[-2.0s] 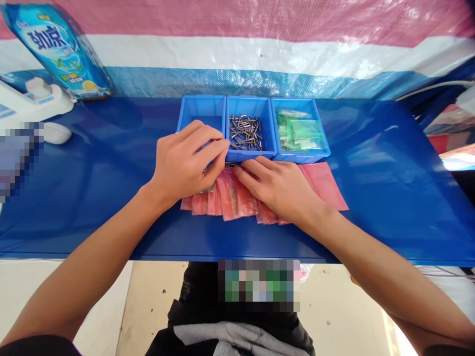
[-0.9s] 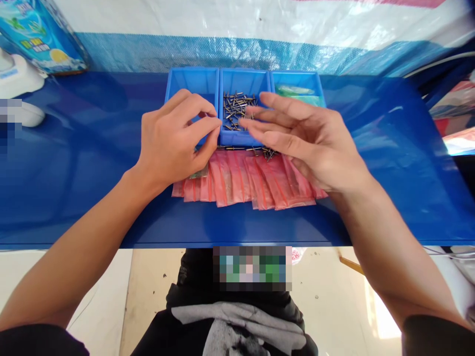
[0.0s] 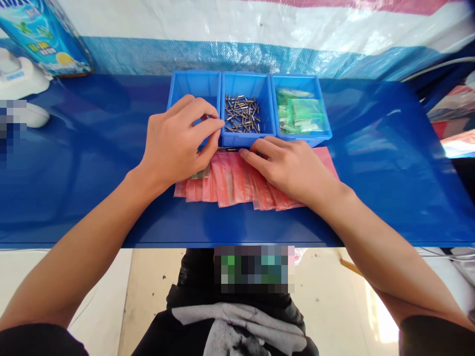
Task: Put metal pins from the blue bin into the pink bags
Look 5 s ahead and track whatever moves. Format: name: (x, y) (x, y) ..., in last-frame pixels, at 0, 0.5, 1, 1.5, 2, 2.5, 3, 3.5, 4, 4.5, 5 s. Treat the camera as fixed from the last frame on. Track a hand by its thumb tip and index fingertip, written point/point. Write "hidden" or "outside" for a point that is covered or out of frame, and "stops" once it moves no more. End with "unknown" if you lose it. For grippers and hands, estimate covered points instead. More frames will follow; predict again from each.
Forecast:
left hand: (217, 131)/(224, 129) (215, 133)/(225, 130) (215, 133)/(225, 131) (218, 133)/(226, 131) (216, 139)/(233, 132) (216, 138)/(231, 133) (216, 139)/(232, 133) (217, 138)/(232, 133) (224, 139)/(232, 134) (223, 139)/(227, 135) (201, 109)/(207, 117)
right hand: (260, 156)/(244, 154) (264, 152)/(251, 152) (263, 151)/(239, 150) (254, 157)/(241, 156) (262, 152)/(251, 159) (271, 154)/(263, 163) (267, 134)/(265, 119) (271, 156)/(262, 160) (274, 158)/(262, 157) (280, 146)/(262, 147) (292, 133)/(268, 137)

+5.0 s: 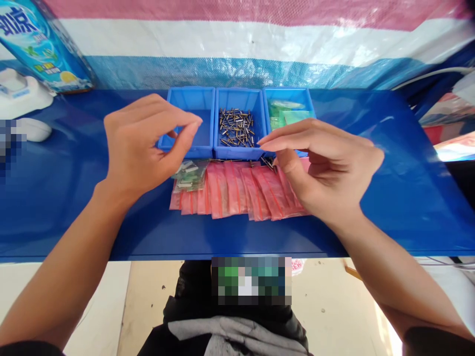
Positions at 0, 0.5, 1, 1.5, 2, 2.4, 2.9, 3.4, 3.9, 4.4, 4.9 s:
small green bag of metal pins: (191, 175) (212, 163) (271, 166) (248, 137) (293, 125) (282, 131) (284, 131) (291, 130) stops
small green bag of metal pins: hidden hidden hidden hidden (199, 182) (196, 183) (209, 170) (243, 102) (261, 160) (252, 123) (309, 93)
left hand: (193, 126)/(200, 133) (199, 152)/(219, 144) (241, 150)/(296, 129) (241, 158)/(240, 105) (200, 154)/(221, 138) (197, 194)/(205, 180) (192, 172)/(205, 159) (232, 89)/(234, 59) (226, 145)/(255, 101) (236, 137)/(239, 156) (210, 109)/(220, 130)
right hand: (281, 148)/(257, 153) (266, 173)/(237, 175) (267, 147)/(282, 113) (254, 162)/(241, 134) (298, 110)/(295, 103) (290, 129)/(272, 135) (277, 124)/(270, 126) (278, 134)/(277, 101) (272, 143)/(262, 144) unknown

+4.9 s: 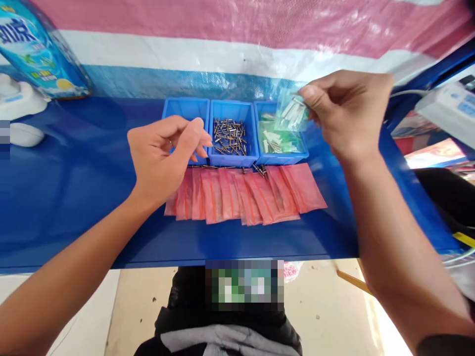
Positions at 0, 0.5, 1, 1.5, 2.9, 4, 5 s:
small green bag of metal pins: (292, 109) (272, 134) (276, 127) (276, 124) (278, 117) stops
left hand: (204, 122)/(214, 141) (197, 116)/(206, 138) (198, 119)/(205, 138) (225, 163)/(227, 152) (220, 152)/(225, 147) (219, 152)/(223, 151) (220, 152)/(221, 152)
right hand: (294, 92)/(297, 100) (269, 135)/(262, 126) (277, 125)/(273, 125) (254, 161)/(249, 135) (264, 170)/(257, 178) (243, 172)/(235, 177) (245, 175)/(234, 176)

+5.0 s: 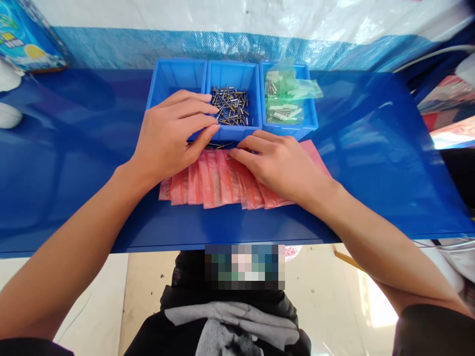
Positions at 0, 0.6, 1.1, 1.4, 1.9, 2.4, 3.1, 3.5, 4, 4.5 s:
left hand: (217, 128)/(219, 129) (218, 118)/(219, 127) (206, 134)/(222, 122) (206, 131)/(221, 123) (207, 131)/(218, 128) (208, 132)/(219, 126) (212, 132)/(221, 129) stops
right hand: (246, 155)/(234, 157) (247, 148)/(261, 147) (256, 145)/(242, 152) (253, 150)/(243, 156) (248, 151)/(247, 150) (263, 131)/(249, 125) (277, 142)/(267, 156) (254, 148)/(246, 158) (264, 117)/(257, 104) (227, 162)/(221, 162)

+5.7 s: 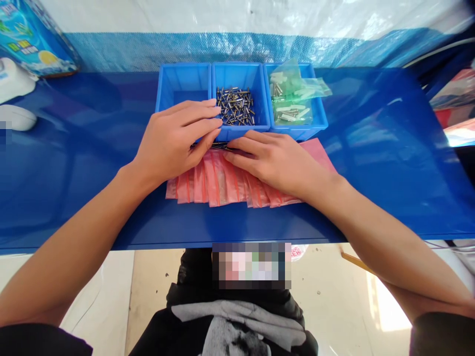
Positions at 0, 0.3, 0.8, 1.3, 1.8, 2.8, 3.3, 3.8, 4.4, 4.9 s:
left hand: (214, 134)/(229, 131) (215, 134)/(228, 131) (214, 134)/(228, 131) (214, 133)/(224, 130) (214, 134)/(224, 127) (214, 134)/(226, 127) (214, 135)/(226, 126) (215, 134)/(227, 130) (209, 129)/(226, 123) (206, 126)/(223, 123)
right hand: (243, 158)/(229, 159) (240, 155)/(235, 158) (241, 150)/(234, 157) (241, 171)/(243, 166) (251, 152)/(243, 154) (265, 130)/(255, 126) (258, 147)/(252, 155) (258, 143)/(264, 133) (223, 150)/(218, 161) (225, 136)/(217, 155)

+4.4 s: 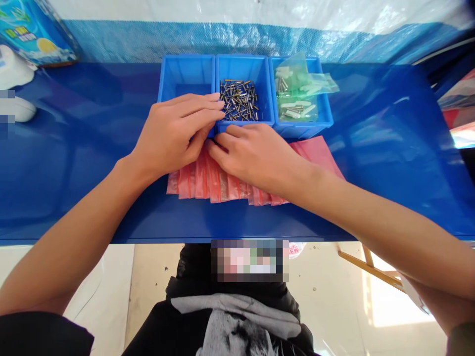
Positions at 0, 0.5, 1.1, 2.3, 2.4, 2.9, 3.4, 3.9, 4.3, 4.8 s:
brass-tipped metal pin: hidden hidden hidden hidden hidden hidden (228, 137) (228, 137) (233, 138) (239, 141)
left hand: (212, 123)/(229, 118) (209, 121)/(226, 118) (209, 127)/(230, 122) (209, 125)/(229, 120) (208, 125)/(230, 119) (209, 126)/(232, 123) (209, 127)/(232, 125) (203, 121)/(235, 114) (202, 119)/(232, 110) (208, 126)/(229, 120)
right hand: (226, 146)/(220, 157) (228, 131)/(219, 150) (250, 139)/(252, 137) (244, 147)/(240, 153) (239, 150)/(248, 153) (246, 149)/(237, 152) (242, 142)/(241, 150) (265, 116)/(257, 97) (244, 147)/(228, 143) (245, 147)/(239, 132)

